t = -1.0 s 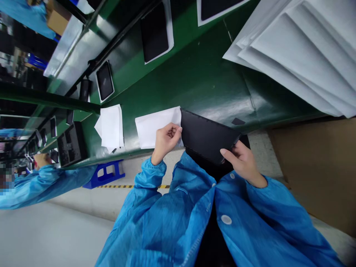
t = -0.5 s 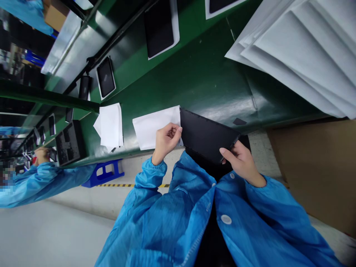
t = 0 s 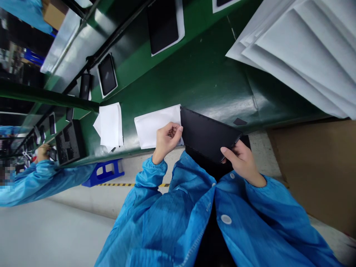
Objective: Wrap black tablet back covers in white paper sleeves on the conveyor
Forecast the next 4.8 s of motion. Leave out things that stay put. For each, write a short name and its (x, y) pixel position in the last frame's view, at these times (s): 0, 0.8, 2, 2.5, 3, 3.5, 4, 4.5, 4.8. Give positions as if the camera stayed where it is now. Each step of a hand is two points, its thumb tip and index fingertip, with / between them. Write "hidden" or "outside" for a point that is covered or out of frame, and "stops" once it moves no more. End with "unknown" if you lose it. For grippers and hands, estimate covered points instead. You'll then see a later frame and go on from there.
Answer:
white paper sleeve: (157, 125) (158, 126) hidden outside outside stops
black tablet back cover: (224, 2) hidden hidden outside outside (222, 77) (180, 131) (212, 114) (248, 105)
white paper sleeve: (225, 6) hidden hidden outside outside (239, 80) (187, 128) (179, 130) (185, 126)
left hand: (184, 126)/(180, 132) (182, 127)/(179, 133) (178, 89)/(171, 88) outside outside (187, 118)/(198, 114) (190, 161)/(193, 161) (160, 151)/(164, 153) (165, 146)/(173, 145)

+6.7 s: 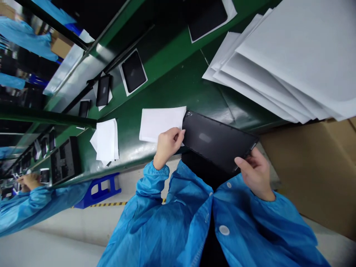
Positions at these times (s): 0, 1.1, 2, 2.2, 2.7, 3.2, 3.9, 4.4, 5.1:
white paper sleeve: (161, 124) (199, 136) outside (355, 71) (328, 52) stops
black tablet back cover: (206, 16) (206, 16) (193, 31) (176, 100) (186, 137) (190, 140) (230, 146) (227, 146) (231, 141)
white paper sleeve: (211, 18) (211, 18) (204, 27) (188, 96) (194, 130) (195, 127) (166, 122) (167, 128) (169, 124)
left hand: (184, 130)/(178, 141) (193, 58)/(199, 48) (167, 55)/(169, 47) (162, 126)/(166, 122) (191, 168)/(196, 165) (171, 132)/(170, 121) (158, 133)/(156, 126) (180, 146)/(185, 139) (182, 142)/(179, 147)

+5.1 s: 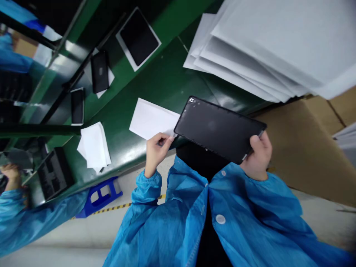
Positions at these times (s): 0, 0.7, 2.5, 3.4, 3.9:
black tablet back cover: (218, 130) (203, 144) hidden hidden hidden
white paper sleeve: (154, 121) (160, 117) (310, 24) stops
black tablet back cover: (139, 37) (139, 37) (156, 14) (187, 121) (197, 117)
white paper sleeve: (137, 39) (137, 39) (155, 17) (157, 126) (146, 124)
left hand: (172, 137)/(169, 143) (177, 135)/(176, 141) (155, 47)/(154, 41) (154, 152)/(160, 151) (159, 147)/(161, 147)
right hand: (249, 134)/(245, 132) (216, 148)/(215, 141) (303, 103)/(314, 108) (206, 123)/(211, 124) (219, 132)/(220, 122)

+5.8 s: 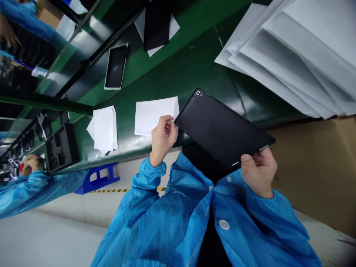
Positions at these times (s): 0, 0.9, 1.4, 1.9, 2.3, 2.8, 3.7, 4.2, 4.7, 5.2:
white paper sleeve: (156, 116) (205, 120) (272, 88) outside stops
black tablet back cover: (157, 22) (157, 22) (170, 5) (177, 17) (188, 109) (228, 112) (230, 134) (227, 136) (225, 138) (226, 132)
white paper sleeve: (157, 26) (157, 26) (169, 10) (178, 22) (188, 112) (172, 126) (141, 125) (142, 124) (145, 124) (158, 126)
left hand: (172, 124)/(173, 120) (224, 154)/(228, 159) (159, 56)/(164, 40) (175, 48)/(176, 49) (192, 144)/(200, 146) (153, 146)/(159, 148) (153, 141)/(154, 139) (152, 142)/(152, 144) (151, 142)/(150, 145) (177, 135)/(178, 138)

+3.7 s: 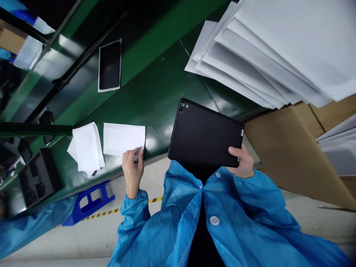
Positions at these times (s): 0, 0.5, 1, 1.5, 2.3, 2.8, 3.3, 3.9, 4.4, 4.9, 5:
black tablet back cover: (206, 135) (202, 137) (202, 139) (204, 132) (192, 141) hidden hidden hidden hidden hidden hidden
white paper sleeve: (124, 139) (125, 138) (128, 137) (139, 137) (161, 125) (180, 124) (187, 125) (214, 91) (247, 48) stops
black tablet back cover: (110, 65) (110, 65) (110, 65) (110, 65) (110, 65) (110, 65) (127, 45) (127, 126) (144, 135) (142, 135) (148, 134)
white paper sleeve: (109, 67) (109, 67) (109, 67) (109, 67) (109, 67) (109, 67) (128, 47) (129, 126) (145, 135) (142, 137) (133, 145)
left hand: (140, 152)/(141, 150) (140, 153)/(140, 155) (139, 153)/(138, 156) (163, 142)/(164, 144) (185, 148)/(185, 152) (132, 99)/(134, 96) (122, 76)/(127, 73) (140, 150)/(143, 147) (164, 157)/(165, 152) (165, 157)/(163, 158) (176, 159)/(173, 161)
right hand: (225, 145)/(220, 138) (220, 149)/(219, 139) (215, 149)/(215, 142) (213, 145)/(213, 138) (193, 153)/(189, 151) (195, 145)/(201, 140) (208, 141)/(218, 138) unknown

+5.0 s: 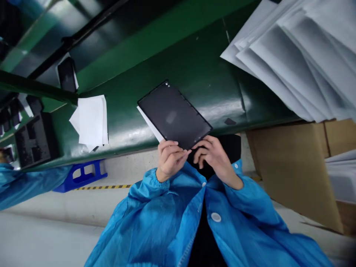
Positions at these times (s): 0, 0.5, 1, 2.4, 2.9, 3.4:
black tablet back cover: (174, 117) (220, 93) (213, 103) (207, 139) (211, 137) hidden
white paper sleeve: (153, 126) (169, 111) (171, 114) (150, 117) (169, 106) (205, 123)
left hand: (187, 151)/(183, 152) (177, 145)/(178, 142) (174, 140)/(176, 141) (174, 126)/(170, 132) (182, 127)/(178, 133) (221, 150)/(212, 152)
right hand: (207, 152)/(201, 141) (220, 138)/(215, 124) (222, 143)/(218, 130) (213, 154)/(212, 144) (212, 150)/(210, 142) (207, 148)/(206, 143)

